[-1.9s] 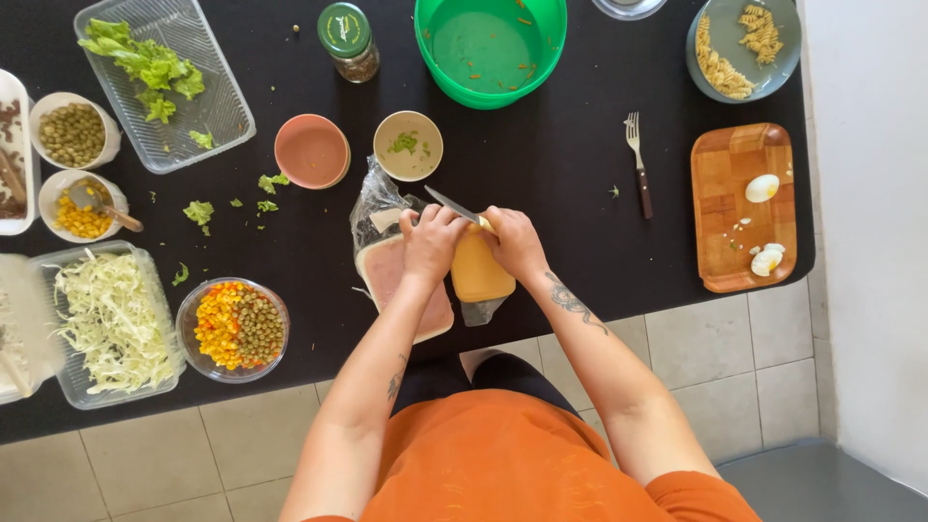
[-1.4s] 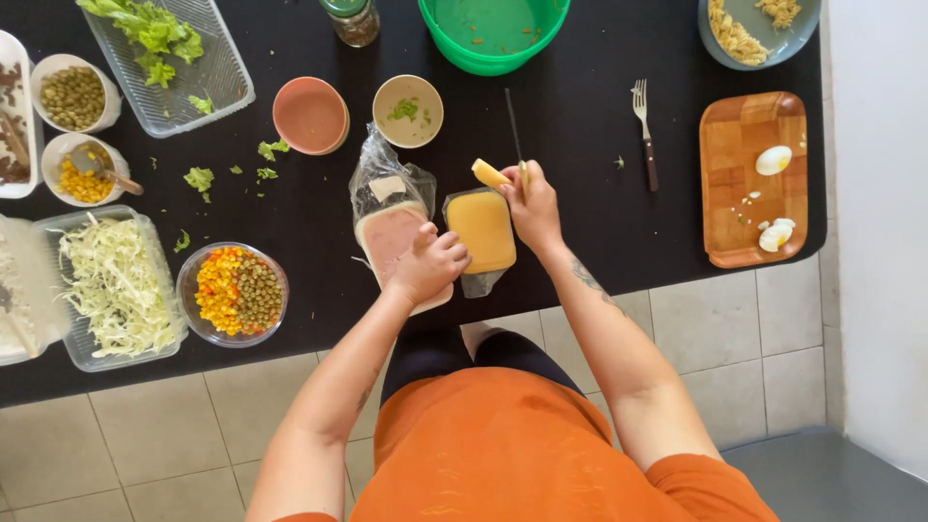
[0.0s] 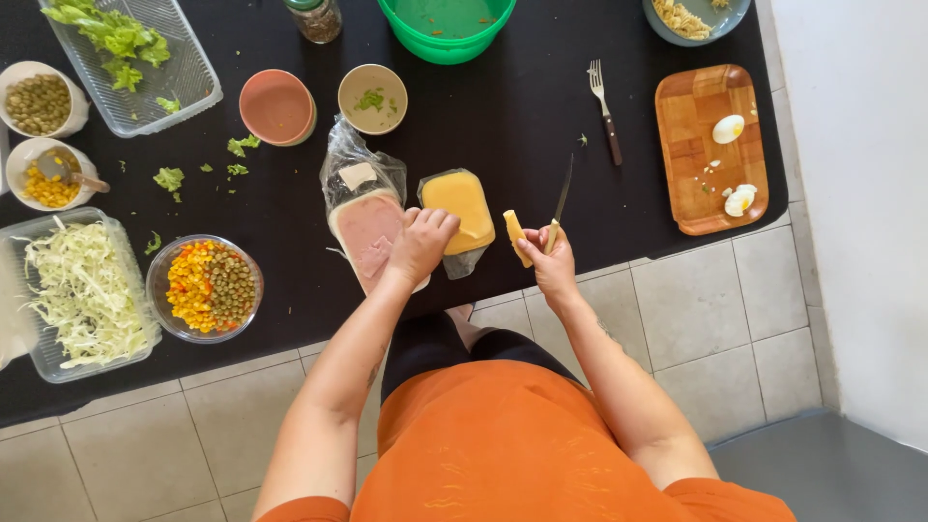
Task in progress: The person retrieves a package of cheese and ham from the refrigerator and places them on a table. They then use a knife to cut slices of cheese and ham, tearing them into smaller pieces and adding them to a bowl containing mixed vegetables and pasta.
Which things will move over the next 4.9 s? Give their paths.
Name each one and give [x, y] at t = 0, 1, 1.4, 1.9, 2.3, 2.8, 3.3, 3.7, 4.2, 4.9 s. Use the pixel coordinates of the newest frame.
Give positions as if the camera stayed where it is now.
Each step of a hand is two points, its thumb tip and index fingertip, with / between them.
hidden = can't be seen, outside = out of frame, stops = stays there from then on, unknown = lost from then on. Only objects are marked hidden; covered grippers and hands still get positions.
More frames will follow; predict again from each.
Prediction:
kitchen knife with light wooden handle: [560, 210] [503, 172] [517, 158] [503, 167] [531, 152] [553, 161] [528, 171] [528, 162] [486, 129] [203, 245]
rolled yellow cheese slice: [516, 236] [479, 200] [488, 186] [478, 195] [499, 180] [516, 190] [492, 196] [491, 185] [439, 169] [191, 279]
rolled yellow cheese slice: [457, 213] [457, 211] [460, 207] [458, 206] [461, 199] [459, 189] [460, 183] [459, 177] [390, 184] [209, 289]
left hand: [456, 227]/[452, 228] [458, 217]/[458, 210] [464, 216]/[458, 218] [461, 207]/[461, 210] [462, 200]/[462, 193] [460, 189]/[461, 190] [462, 185]/[462, 183] [465, 180]/[460, 172] [382, 171]/[376, 168] [180, 284]/[194, 279]
right hand: [522, 238]/[544, 239] [482, 202]/[498, 205] [494, 189]/[509, 190] [486, 198]/[501, 200] [504, 183]/[519, 184] [523, 190]/[537, 193] [496, 197]/[512, 199] [491, 184]/[507, 187] [442, 176]/[474, 180] [201, 289]/[226, 292]

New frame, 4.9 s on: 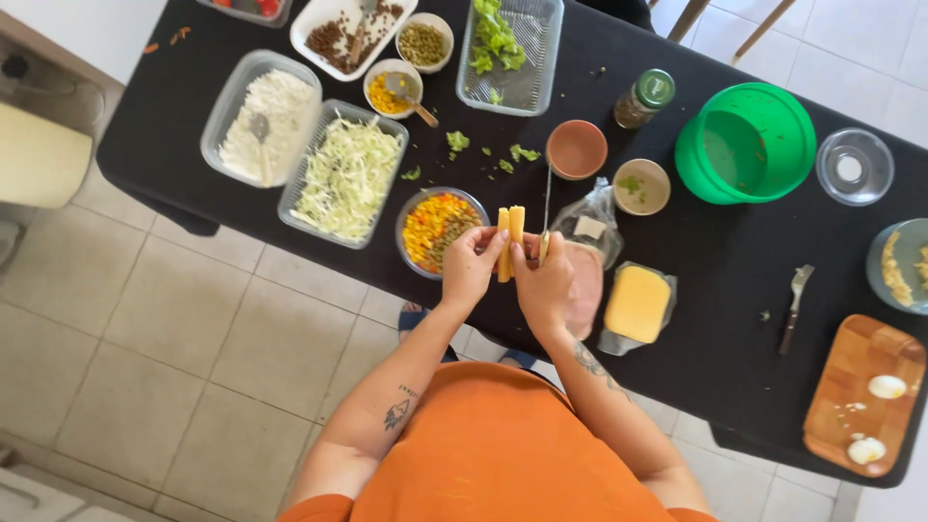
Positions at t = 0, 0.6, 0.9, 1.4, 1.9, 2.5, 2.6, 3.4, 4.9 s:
kitchen knife with light wooden handle: [547, 218] [453, 198] [468, 152] [521, 246] [521, 269] [498, 232] [498, 228] [484, 230] [487, 231]
rolled yellow cheese slice: [516, 232] [408, 224] [378, 253] [383, 260] [412, 257] [487, 246] [489, 240] [473, 231] [471, 233]
rolled yellow cheese slice: [503, 244] [402, 224] [375, 252] [381, 259] [410, 256] [483, 246] [486, 240] [470, 230] [468, 233]
clear round bowl of corn and peas: [441, 232] [441, 232] [443, 234] [468, 224] stops
left hand: [508, 231]/[502, 231] [409, 213]/[411, 210] [377, 237]/[388, 243] [385, 245]/[394, 249] [413, 245]/[426, 245] [480, 243]/[486, 237] [483, 240]/[490, 235] [473, 228]/[476, 223] [483, 225]/[473, 218]
right hand: [514, 242]/[534, 257] [410, 236]/[433, 243] [457, 199]/[474, 192] [486, 264]/[503, 276] [504, 262]/[495, 249] [473, 258]/[493, 264] [478, 250]/[495, 257] [491, 237]/[471, 263] [497, 227]/[475, 259]

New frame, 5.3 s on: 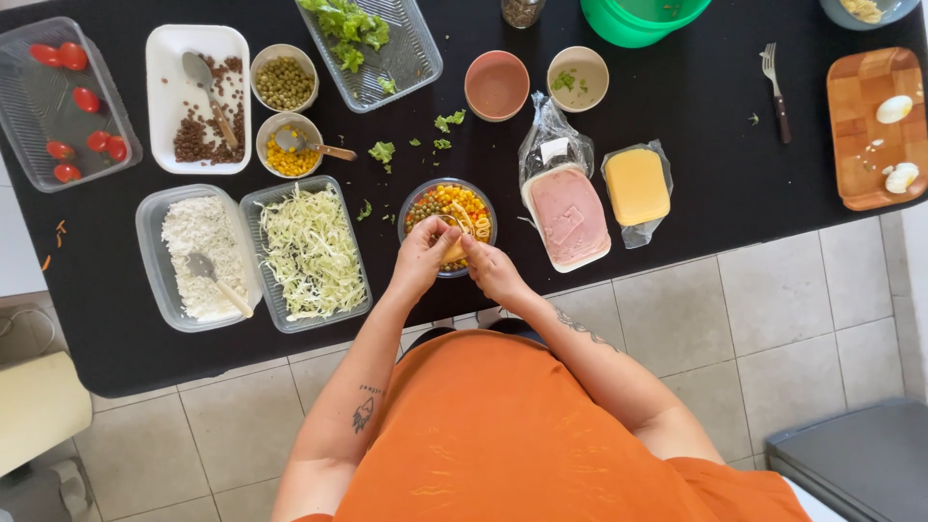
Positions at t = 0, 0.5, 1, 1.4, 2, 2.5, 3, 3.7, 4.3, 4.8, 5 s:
left hand: [458, 228]/[452, 235] [449, 241]/[442, 237] [462, 244]/[455, 237] [463, 241]/[457, 236] [467, 241]/[457, 234] [467, 238]/[452, 232] [463, 234]/[445, 228] [468, 235]/[437, 217] [468, 242]/[460, 237] stops

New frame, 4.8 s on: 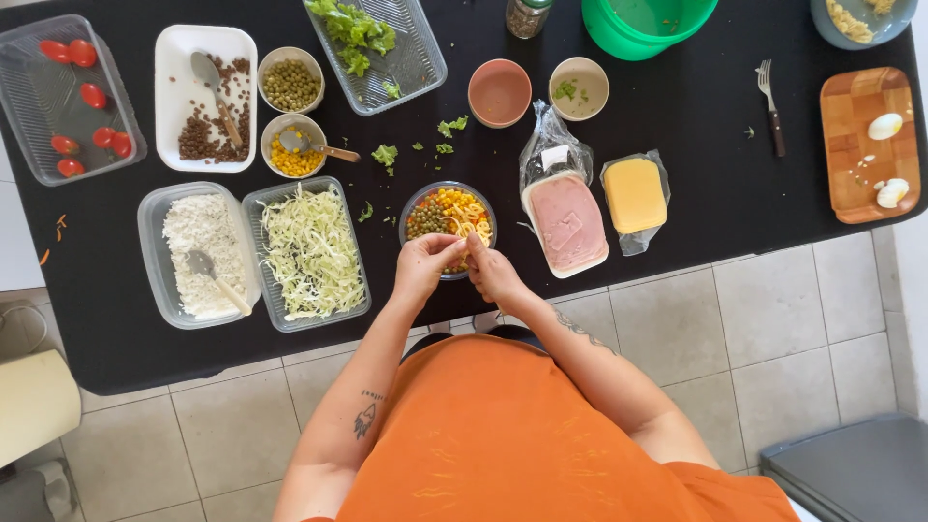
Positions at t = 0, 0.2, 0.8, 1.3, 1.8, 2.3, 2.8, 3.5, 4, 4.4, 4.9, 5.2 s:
kitchen knife with light wooden handle: [470, 244] [473, 242] [469, 251] [495, 255] [479, 223] [484, 220] [527, 214] [672, 205] [671, 212] [655, 209] [490, 239] [427, 251]
small folded piece of ham: [567, 229] [567, 229] [567, 229] [567, 229] [567, 229] [567, 229] [567, 229] [567, 229] [572, 222] [571, 226] [489, 258] [437, 273]
left hand: [468, 242]/[462, 237] [468, 241]/[461, 235] [469, 236]/[463, 236] [464, 232]/[459, 220] [454, 256]/[451, 226] [461, 261]/[448, 230] [465, 263]/[457, 218] [577, 241]/[570, 230] [580, 236]/[571, 226] [576, 238]/[571, 229] [501, 269]/[492, 257] [444, 283]/[435, 265]
right hand: [472, 229]/[477, 265] [476, 227]/[480, 264] [470, 234]/[475, 271] [500, 215]/[491, 263] [478, 241]/[480, 226] [482, 243]/[488, 228] [516, 245]/[518, 232] [684, 228]/[681, 211] [685, 237]/[680, 220] [669, 231]/[663, 216] [506, 256]/[511, 266] [440, 264]/[451, 287]

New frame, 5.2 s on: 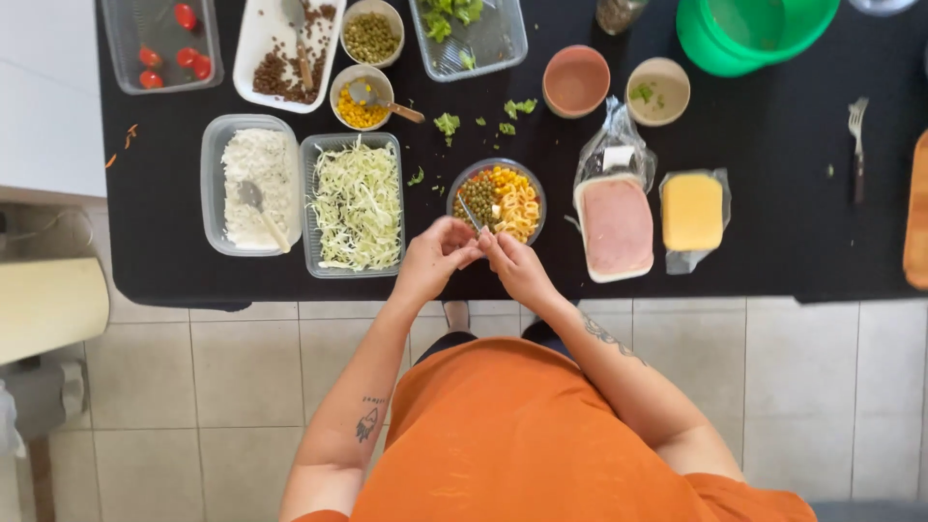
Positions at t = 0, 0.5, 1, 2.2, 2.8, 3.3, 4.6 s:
kitchen knife with light wooden handle: [473, 219] [472, 234] [471, 236] [475, 234] [479, 239] [485, 257] [665, 235]
left hand: [485, 252]/[479, 234] [456, 237]/[456, 227] [472, 237]/[466, 225] [471, 229]/[461, 221] [473, 217]/[459, 216] [474, 222]/[466, 214] [613, 237]/[610, 230]
right hand: [483, 235]/[489, 260] [474, 219]/[470, 251] [474, 217]/[470, 251] [470, 213]/[467, 251] [481, 222]/[478, 251] [507, 218]/[477, 253] [666, 258]/[664, 250]

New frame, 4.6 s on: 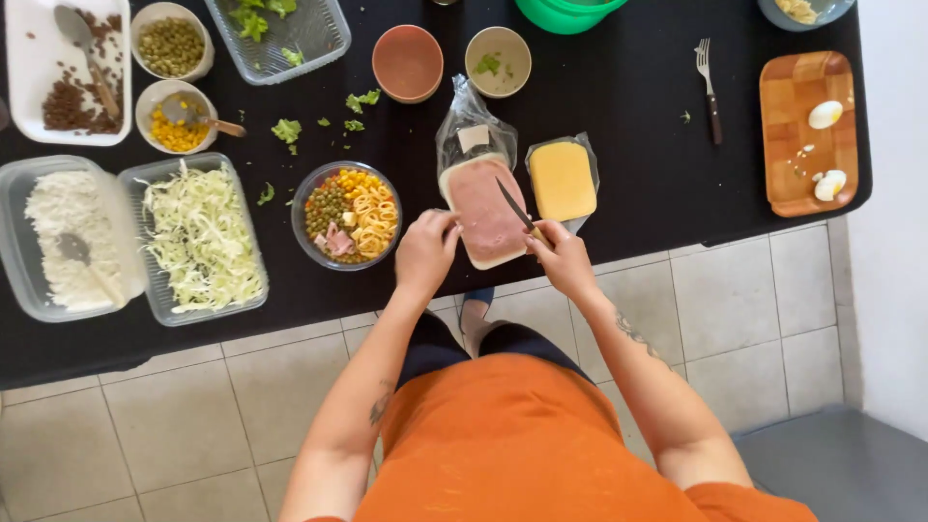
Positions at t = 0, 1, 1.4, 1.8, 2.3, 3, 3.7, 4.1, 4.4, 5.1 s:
kitchen knife with light wooden handle: [521, 215] [532, 162] [528, 164] [535, 169] [522, 165] [535, 181] [534, 154] [536, 152] [535, 157] [519, 150]
thin pink ham slice: [486, 212] [486, 212] [489, 209] [491, 212] [490, 210] [500, 183] [494, 171] stops
left hand: [462, 229]/[458, 221] [482, 225]/[470, 209] [486, 236]/[475, 223] [507, 252]/[491, 233] [501, 240]/[492, 237] [508, 177]/[512, 186] [499, 161]/[500, 163] [495, 162]/[501, 160] [499, 173]/[509, 172] [496, 172]/[503, 136]
right hand: [525, 238]/[524, 230] [518, 208]/[535, 200] [512, 209]/[528, 202] [520, 219]/[536, 207] [505, 200]/[524, 200] [519, 219]/[534, 212] [505, 196]/[528, 189] [506, 190]/[527, 186] [507, 195]/[524, 190] [499, 176]/[517, 170]

